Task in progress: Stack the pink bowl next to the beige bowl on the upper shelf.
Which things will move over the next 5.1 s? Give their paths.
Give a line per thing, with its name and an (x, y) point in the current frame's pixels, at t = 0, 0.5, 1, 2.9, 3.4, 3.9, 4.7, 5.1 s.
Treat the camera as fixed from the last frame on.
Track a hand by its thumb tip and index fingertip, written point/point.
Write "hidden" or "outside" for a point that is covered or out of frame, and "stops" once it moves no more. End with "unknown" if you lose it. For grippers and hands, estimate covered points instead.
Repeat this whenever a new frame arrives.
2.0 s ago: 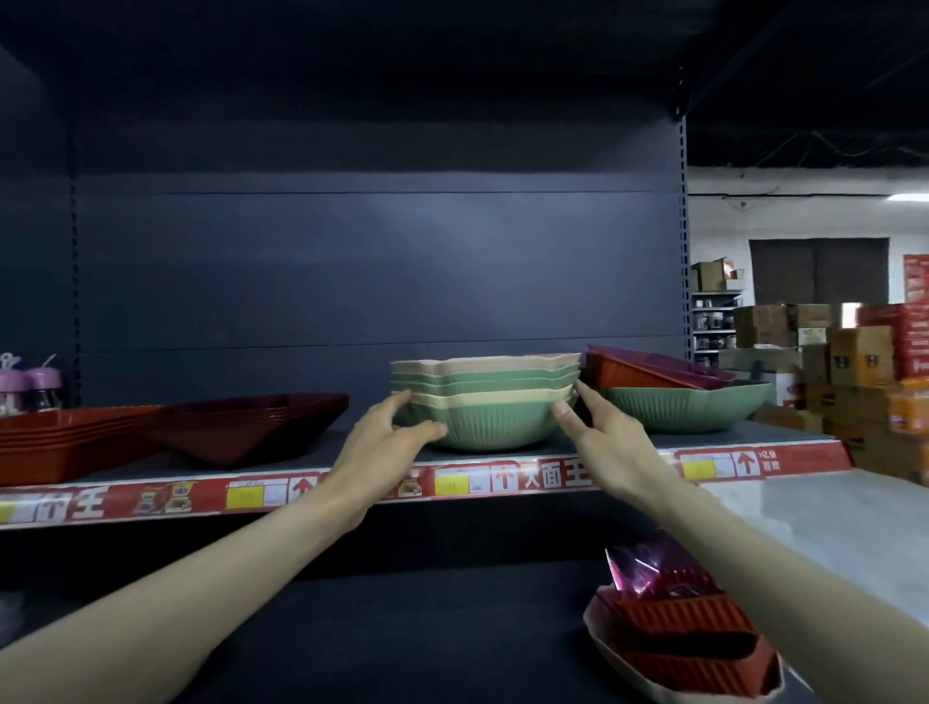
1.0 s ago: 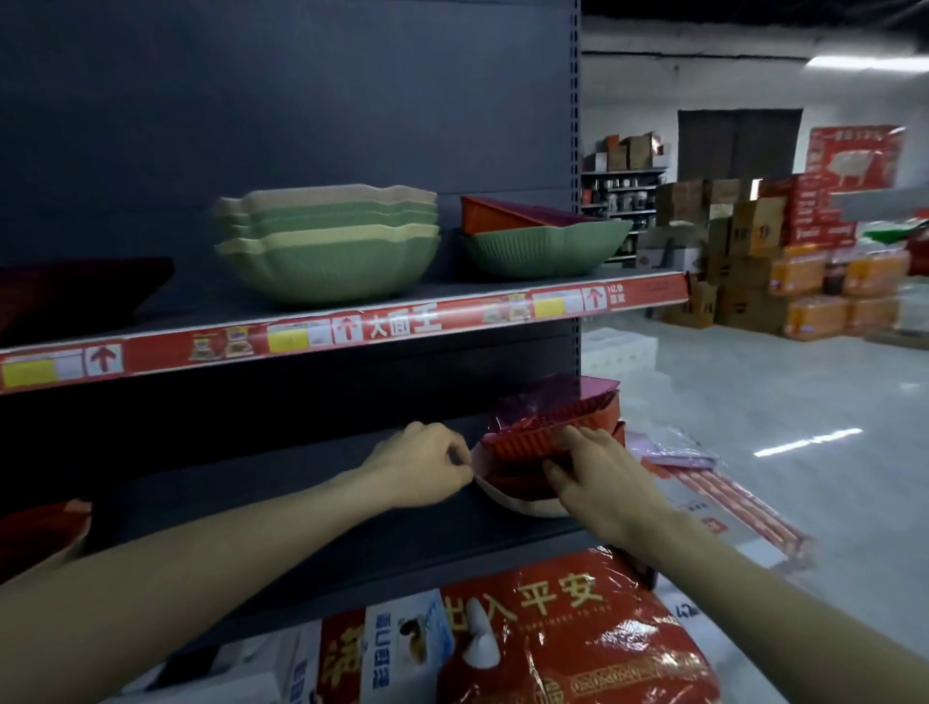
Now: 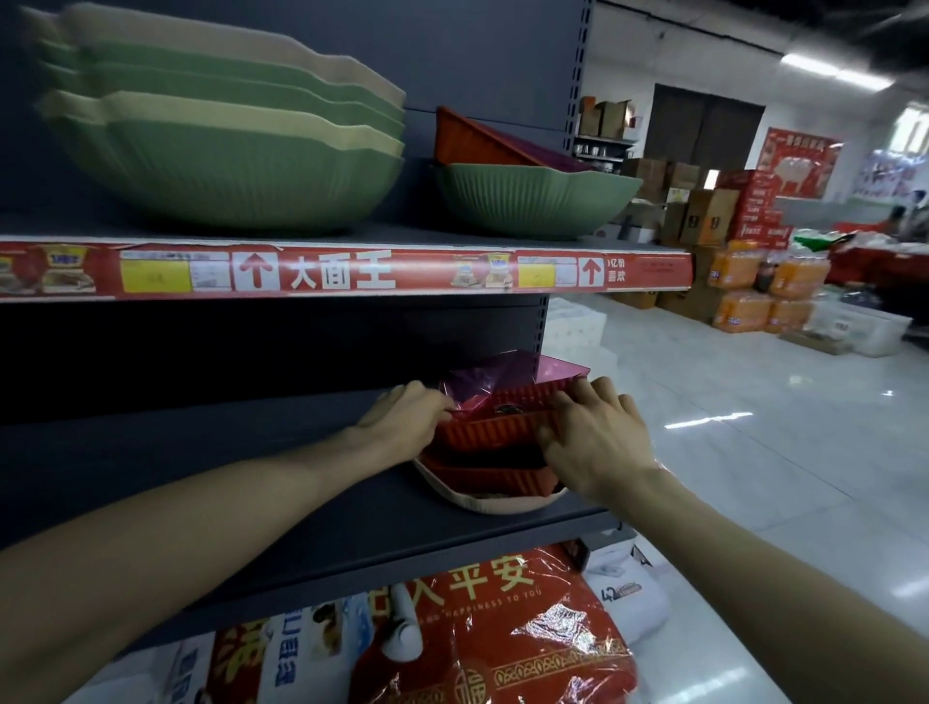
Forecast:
translucent pink faceted bowl: (511, 385) (492, 383) (455, 367) hidden hidden hidden outside outside
left hand: (439, 409)/(452, 418) (409, 397)/(432, 388) (374, 403)/(384, 390) unknown
right hand: (540, 416)/(548, 407) (534, 394)/(544, 403) (510, 382)/(521, 373) unknown

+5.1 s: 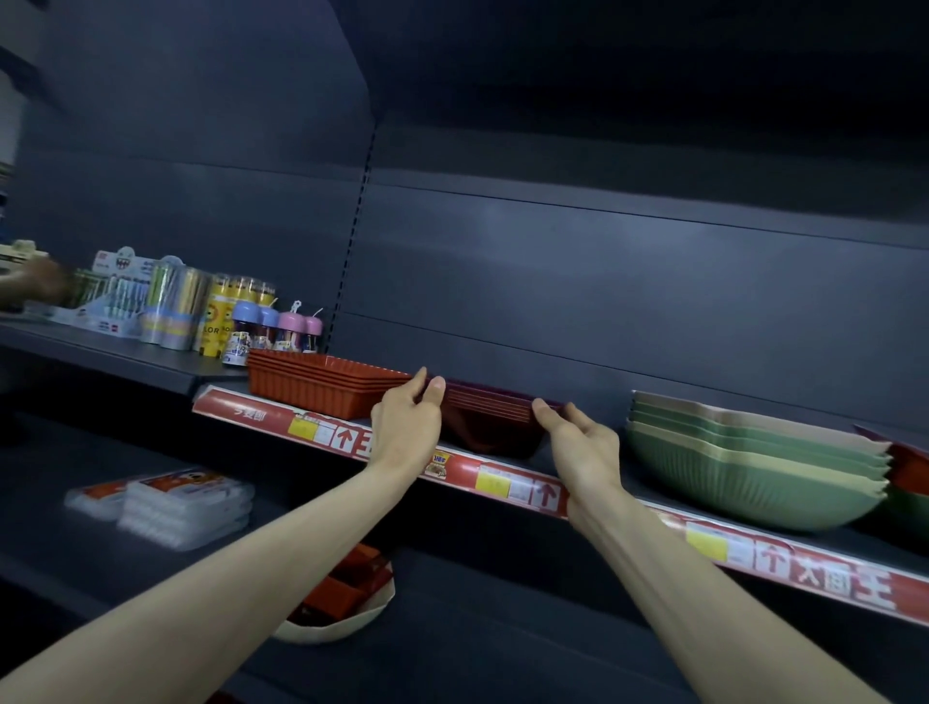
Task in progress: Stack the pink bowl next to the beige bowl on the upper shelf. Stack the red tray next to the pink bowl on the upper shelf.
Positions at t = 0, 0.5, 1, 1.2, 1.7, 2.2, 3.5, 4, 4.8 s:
translucent dark red faceted bowl: hidden hidden (340, 564) (340, 564) (340, 564) (343, 558) (342, 574) (352, 599) (387, 633)
left hand: (436, 375)/(422, 365) (438, 391)/(424, 374) (419, 486)/(443, 471) (382, 538)/(400, 515) (291, 610)/(307, 590) (290, 560)/(301, 536) (307, 580)/(305, 559) (306, 594)/(301, 561) (308, 634)/(328, 591)
right hand: (538, 395)/(568, 398) (540, 411)/(561, 406) (502, 488)/(499, 467) (438, 550)/(436, 526) (355, 632)/(361, 604) (365, 579)/(380, 538) (384, 585)/(397, 576) (387, 635)/(400, 627) (433, 665)/(459, 610)

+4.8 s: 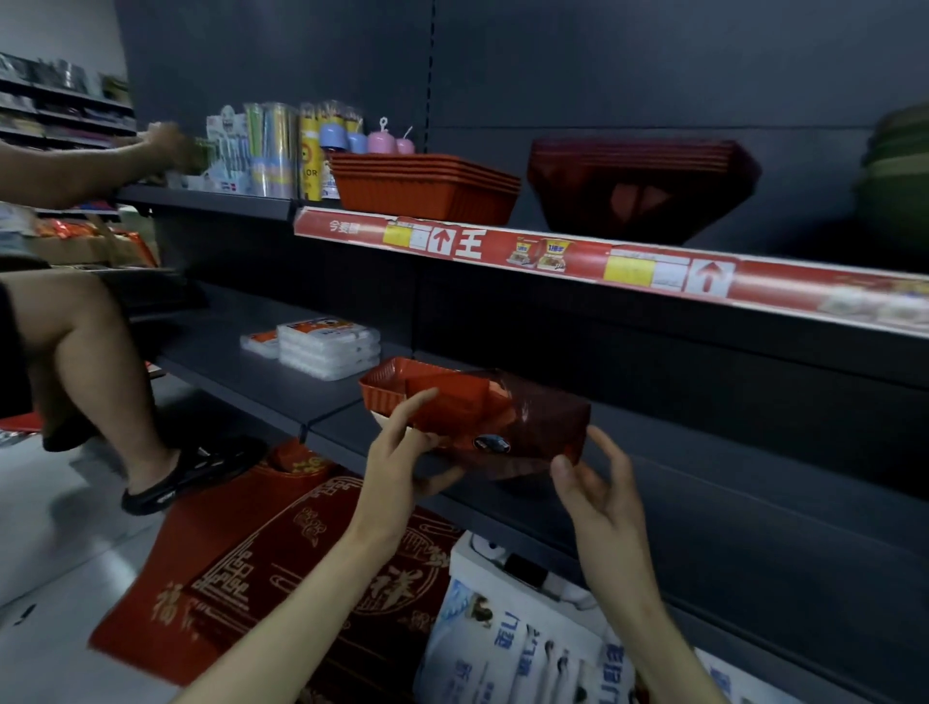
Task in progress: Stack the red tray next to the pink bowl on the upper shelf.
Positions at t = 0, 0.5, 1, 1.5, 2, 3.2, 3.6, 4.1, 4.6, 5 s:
translucent dark red faceted bowl: (501, 425) (507, 461) (662, 322) outside outside (648, 138) (629, 173) (641, 168) stops
left hand: (426, 430)/(441, 394) (415, 456)/(388, 384) (408, 330)/(429, 192) outside outside (559, 54)/(545, 97) (547, 122)/(536, 160) (536, 159)/(531, 157) (509, 240)/(527, 221) (457, 350)/(480, 323)
right hand: (555, 462)/(585, 417) (599, 494)/(623, 414) outside/(905, 244) unknown

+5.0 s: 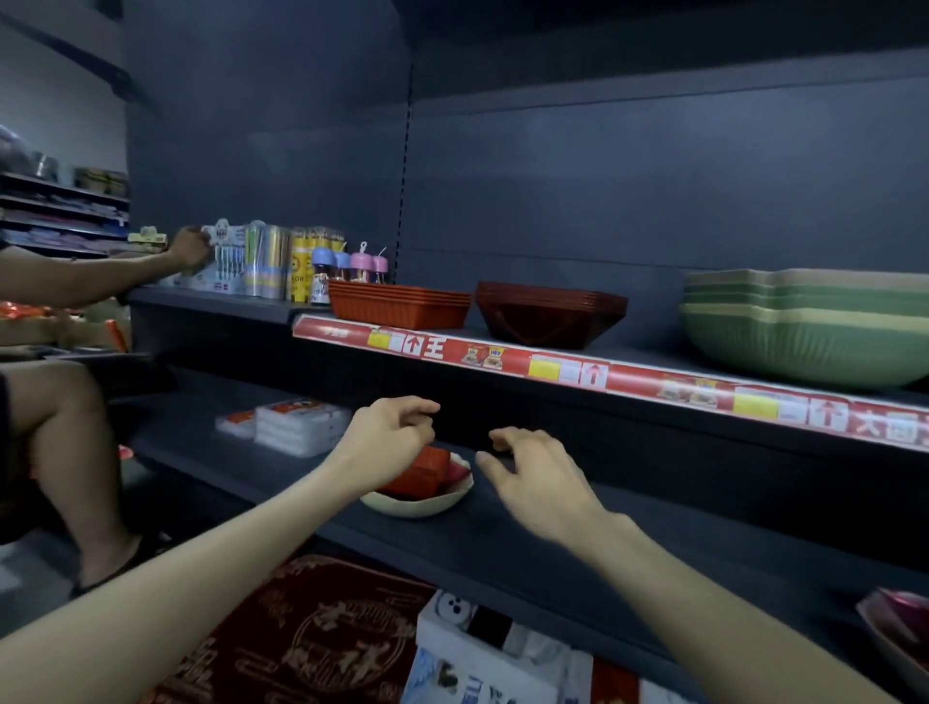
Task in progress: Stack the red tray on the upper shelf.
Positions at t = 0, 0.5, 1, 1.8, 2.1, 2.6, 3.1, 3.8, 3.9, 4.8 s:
red ribbed rectangular tray: (418, 475) (418, 475) (418, 475) (407, 457) (407, 453) (438, 449) (467, 461) (443, 475) (435, 466) (377, 263)
left hand: (428, 427)/(443, 406) (387, 505)/(396, 489) (359, 472)/(358, 461) (365, 472)/(358, 464) (365, 473)/(359, 470) (402, 470)/(393, 459) (434, 472)/(426, 467) (406, 481)/(396, 475) (396, 469)/(385, 461) (305, 283)/(306, 268)
right hand: (481, 449)/(493, 431) (441, 524)/(447, 507) (429, 496)/(437, 474) (425, 484)/(435, 470) (427, 487)/(437, 470) (464, 476)/(479, 467) (496, 488)/(512, 484) (482, 500)/(503, 490) (481, 491)/(502, 478) (433, 305)/(455, 299)

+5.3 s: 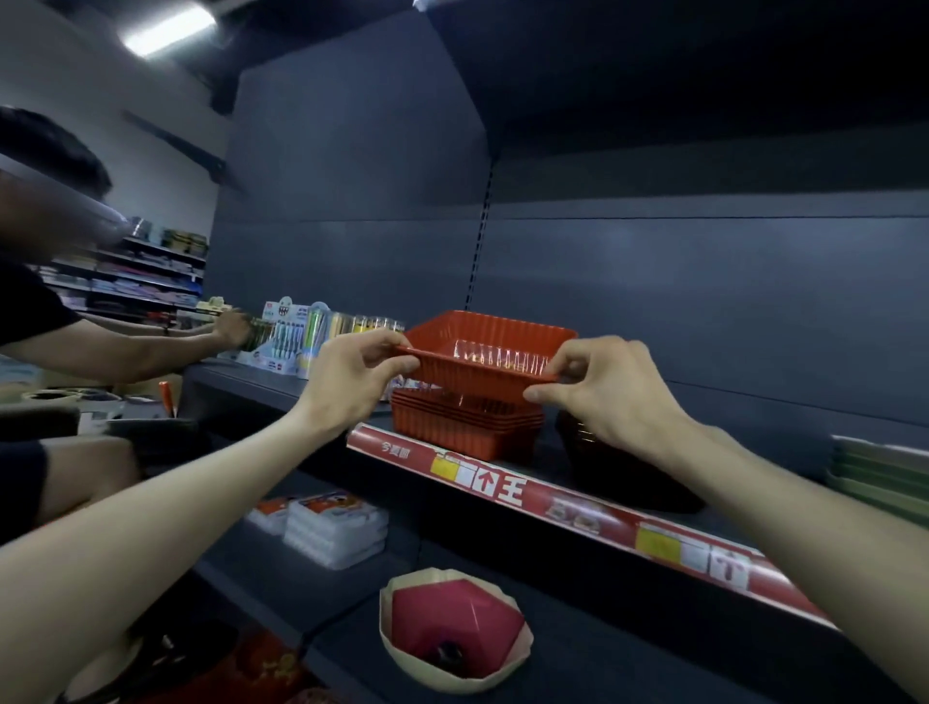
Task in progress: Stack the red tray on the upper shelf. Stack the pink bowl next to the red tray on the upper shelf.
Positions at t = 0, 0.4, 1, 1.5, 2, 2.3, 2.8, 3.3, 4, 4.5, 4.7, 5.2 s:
red ribbed rectangular tray: (482, 356) (466, 373) (454, 403) (451, 405) (464, 412) stops
translucent pink faceted bowl: (454, 626) (454, 626) (454, 626) (454, 626) (454, 626) (454, 626) (454, 626) (454, 626) (474, 634) (496, 647) (496, 646) (512, 638)
left hand: (413, 364)/(413, 360) (414, 366)/(415, 366) (403, 385)/(403, 378) (398, 389)/(402, 394) (411, 429)/(418, 426) (419, 519)/(425, 514) (437, 659)/(436, 678) (429, 666)/(425, 685) (435, 682)/(435, 647) (441, 686)/(437, 625) (439, 679)/(444, 635) (478, 669)/(475, 666)
right hand: (522, 394)/(550, 390) (494, 396)/(518, 393) (480, 416)/(498, 410) (491, 426)/(508, 420) (490, 431)/(492, 416) (474, 527)/(474, 502) (522, 668)/(521, 672) (507, 685)/(513, 646) (483, 680)/(488, 679) (534, 674)/(520, 674) (546, 678)/(531, 678) (556, 691)/(546, 681)

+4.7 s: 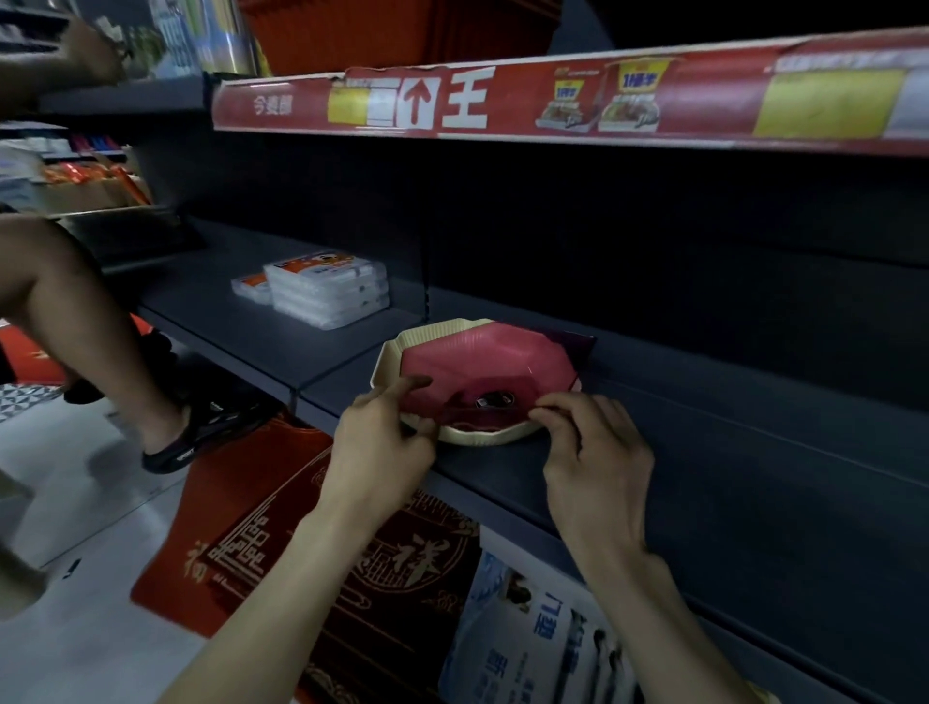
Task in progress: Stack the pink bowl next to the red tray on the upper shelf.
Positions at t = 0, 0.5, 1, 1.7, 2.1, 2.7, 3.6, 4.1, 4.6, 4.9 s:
translucent pink faceted bowl: (491, 377) (506, 365) (528, 367) (586, 451) (634, 490) hidden hidden outside outside outside
left hand: (421, 419)/(427, 373) (458, 404)/(453, 401) (476, 408)/(475, 405) (512, 541)/(497, 489) outside/(378, 487) unknown
right hand: (559, 407)/(541, 409) (574, 420)/(559, 410) (610, 426)/(614, 384) (724, 567)/(733, 564) unknown

